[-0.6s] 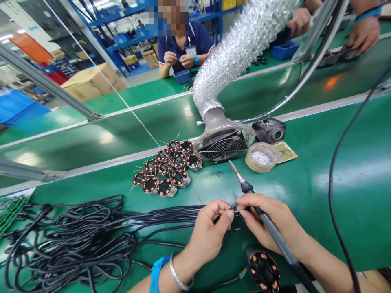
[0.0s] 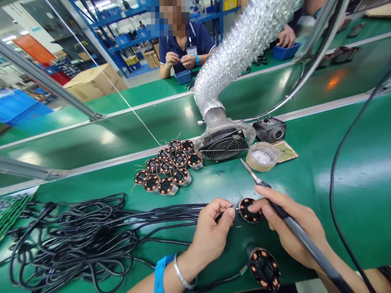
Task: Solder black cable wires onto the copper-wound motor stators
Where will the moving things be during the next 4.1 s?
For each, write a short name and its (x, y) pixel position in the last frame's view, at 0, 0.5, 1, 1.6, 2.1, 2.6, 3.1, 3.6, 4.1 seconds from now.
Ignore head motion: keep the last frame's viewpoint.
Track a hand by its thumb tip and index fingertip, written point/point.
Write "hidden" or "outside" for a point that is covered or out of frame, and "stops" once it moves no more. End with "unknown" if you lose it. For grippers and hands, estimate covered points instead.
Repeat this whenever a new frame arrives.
soldering iron: (288, 221) (271, 221) (262, 224) (316, 232) (311, 233) (308, 262) (315, 260) (315, 256) (285, 228)
left hand: (234, 207)/(233, 216) (237, 207)/(234, 216) (233, 207)/(232, 216) (232, 208)/(233, 216) (234, 208)/(234, 216) (235, 208)/(235, 217) (235, 208)/(235, 217) (235, 209)/(234, 219) (235, 208)/(232, 224)
right hand: (265, 208)/(254, 190) (249, 209)/(240, 201) (251, 212)/(234, 206) (293, 221)/(283, 215) (286, 224)/(276, 218) (287, 246)/(270, 236) (293, 249)/(276, 237) (297, 248)/(279, 232) (259, 213)/(249, 207)

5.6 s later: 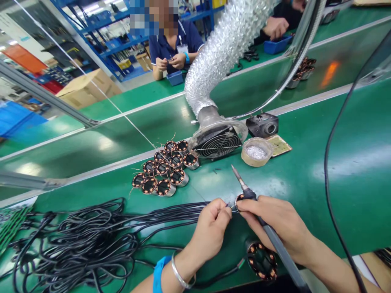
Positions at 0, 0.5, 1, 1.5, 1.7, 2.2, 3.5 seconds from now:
soldering iron: (266, 226) (316, 245) (311, 251) (314, 265) (314, 263) (314, 262) (264, 219)
left hand: (230, 207)/(224, 219) (231, 208)/(227, 222) (231, 207)/(226, 222) (231, 209)/(227, 223) (231, 208)/(226, 223) (231, 208)/(226, 223) (237, 209)/(231, 214)
right hand: (249, 214)/(238, 207) (298, 237)/(280, 224) (286, 241)/(269, 233) (294, 251)/(276, 238) (295, 250)/(275, 240) (294, 249)/(277, 240) (246, 208)/(237, 208)

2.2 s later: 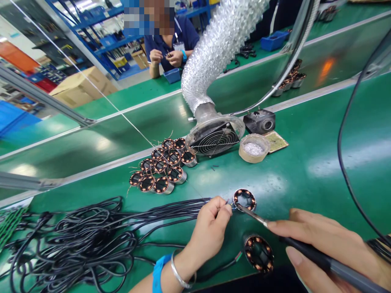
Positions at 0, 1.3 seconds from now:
soldering iron: (309, 252) (261, 213)
left hand: (229, 204)/(224, 219) (235, 205)/(229, 209)
right hand: (289, 241)/(273, 232) (243, 203)/(234, 203)

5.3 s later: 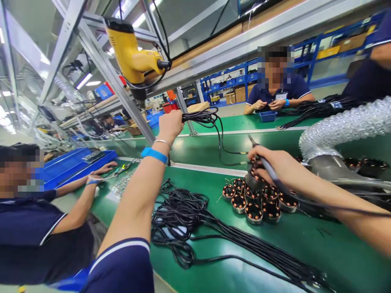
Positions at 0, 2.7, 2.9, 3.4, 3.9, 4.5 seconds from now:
soldering iron: (268, 167) outside hidden outside outside outside
copper-wound motor stator: (255, 171) (288, 150) stops
copper-wound motor stator: (255, 182) (286, 154) stops
copper-wound motor stator: hidden (277, 192) outside outside outside outside
copper-wound motor stator: hidden (271, 177) (343, 253) (377, 268) stops
black power cable: (197, 117) (232, 149) stops
left hand: (181, 122)/(179, 118) (280, 189)/(270, 190) (363, 287)/(340, 271) outside outside outside
right hand: (258, 168)/(250, 159) outside outside outside outside outside

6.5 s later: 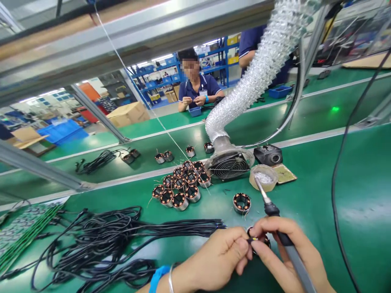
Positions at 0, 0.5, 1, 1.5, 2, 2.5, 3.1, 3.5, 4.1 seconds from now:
soldering iron: (282, 236) (272, 239) (254, 239) (262, 234) (285, 244) (304, 247) (305, 248) (300, 247) (298, 269)
copper-wound motor stator: (260, 240) (258, 242) (253, 239) (248, 237) (254, 237) stops
black power cable: (141, 244) (148, 237) (153, 232) (157, 227) (162, 228) (163, 227) (165, 226) stops
left hand: (250, 235)/(248, 258) (241, 223)/(238, 234) (241, 237)/(242, 244) (244, 233)/(237, 241) (233, 232)/(233, 239) (235, 231)/(234, 239) stops
right hand: (258, 241)/(262, 230) (251, 238)/(251, 230) (244, 231)/(232, 229) (248, 229)/(240, 228) (268, 237)/(254, 217) (283, 238)/(274, 232) (280, 238)/(271, 233) (278, 238)/(270, 233) (279, 261)/(265, 247)

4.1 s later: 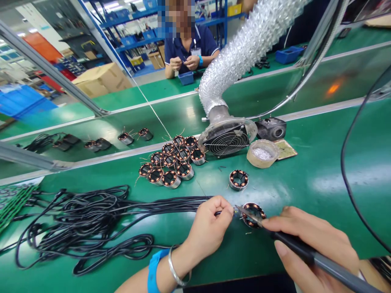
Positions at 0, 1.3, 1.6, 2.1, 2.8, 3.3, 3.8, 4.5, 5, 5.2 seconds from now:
soldering iron: (302, 250) (296, 229) (267, 222) (272, 223) (275, 226) (327, 241) (324, 249) (332, 265) (330, 261) (326, 255)
left hand: (232, 208)/(230, 218) (234, 208)/(231, 219) (238, 212)/(235, 221) (240, 210)/(235, 219) (238, 210)/(231, 220) (239, 212)/(233, 221) (240, 210)/(232, 221) stops
right hand: (279, 240)/(266, 228) (268, 213)/(257, 199) (249, 212)/(235, 208) (247, 212)/(242, 202) (253, 214)/(248, 205) (297, 228)/(286, 221) (292, 235)/(282, 230) (302, 248)/(288, 239) (298, 246)/(286, 237) (298, 240)/(285, 225)

